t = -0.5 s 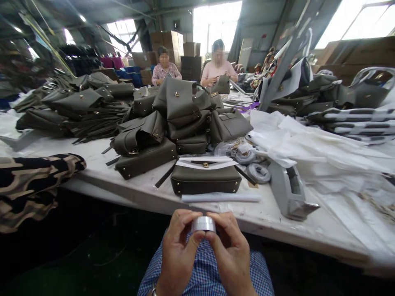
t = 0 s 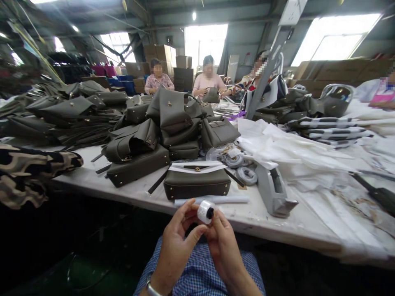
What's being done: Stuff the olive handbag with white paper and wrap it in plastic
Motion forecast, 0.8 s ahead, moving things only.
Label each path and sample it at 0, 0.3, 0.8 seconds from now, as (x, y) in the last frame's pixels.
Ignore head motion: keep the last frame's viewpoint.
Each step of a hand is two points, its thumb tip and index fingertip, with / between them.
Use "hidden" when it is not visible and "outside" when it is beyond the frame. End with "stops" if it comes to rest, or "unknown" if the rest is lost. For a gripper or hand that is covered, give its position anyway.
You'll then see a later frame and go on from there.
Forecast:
small roll of clear film: (206, 212) (212, 216) (219, 220)
left hand: (201, 223)/(194, 200) (202, 223)/(207, 213) (213, 228)/(214, 229)
right hand: (214, 210)/(204, 204) (220, 212)/(210, 207) (228, 214)/(218, 207)

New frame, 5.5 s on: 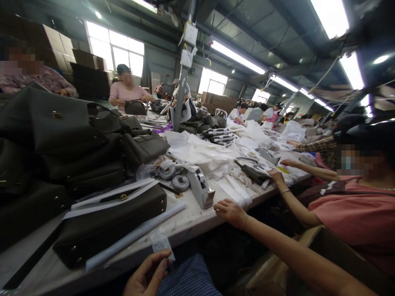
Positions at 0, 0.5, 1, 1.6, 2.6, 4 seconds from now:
olive handbag with white lining sheet: (111, 220) (111, 220) (111, 220) (131, 209) (134, 207) (121, 211)
white foam tube: (139, 234) (139, 234) (139, 234) (139, 234) (164, 214) (161, 177)
right hand: (217, 211)/(217, 213) (227, 206)/(225, 209) (233, 215)/(227, 216) (160, 214)/(152, 214) (177, 208)/(173, 206) (149, 210)/(136, 206)

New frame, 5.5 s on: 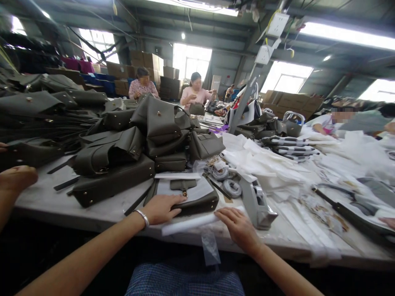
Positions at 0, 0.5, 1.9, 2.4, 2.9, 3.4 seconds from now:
white foam tube: (197, 221) hidden (152, 218) stops
flat white foam strip: (178, 176) (178, 176) (174, 176) (174, 177) (177, 195) (176, 195)
left hand: (179, 211)/(187, 199) (177, 213)/(187, 200) (185, 211)/(195, 204) (188, 212)/(195, 203) (188, 211)/(195, 203) (187, 208)/(194, 194)
right hand: (226, 221)/(215, 214) (202, 213)/(194, 208) (191, 185)/(188, 178) (189, 180)/(181, 175) (198, 202)/(185, 195) (195, 203)/(186, 195)

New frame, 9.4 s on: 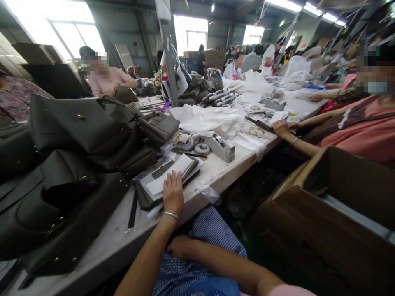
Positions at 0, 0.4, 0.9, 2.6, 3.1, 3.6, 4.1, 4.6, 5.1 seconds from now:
clear plastic film strip: (210, 194) (206, 193) (207, 192) (207, 192) (207, 192) (207, 192) (206, 193) (203, 183) (194, 190)

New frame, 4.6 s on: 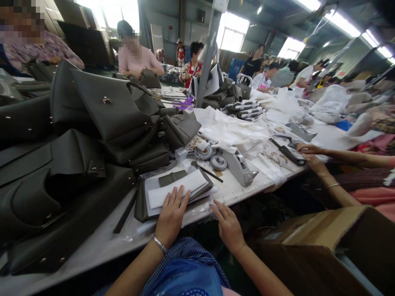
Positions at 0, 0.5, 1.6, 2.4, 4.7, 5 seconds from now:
clear plastic film strip: (216, 206) (206, 216) (213, 222) stops
right hand: (223, 220)/(211, 205) (212, 230)/(204, 229) (184, 154)/(182, 154) (199, 182)/(194, 182) (202, 202)/(197, 198) (214, 195)/(209, 192)

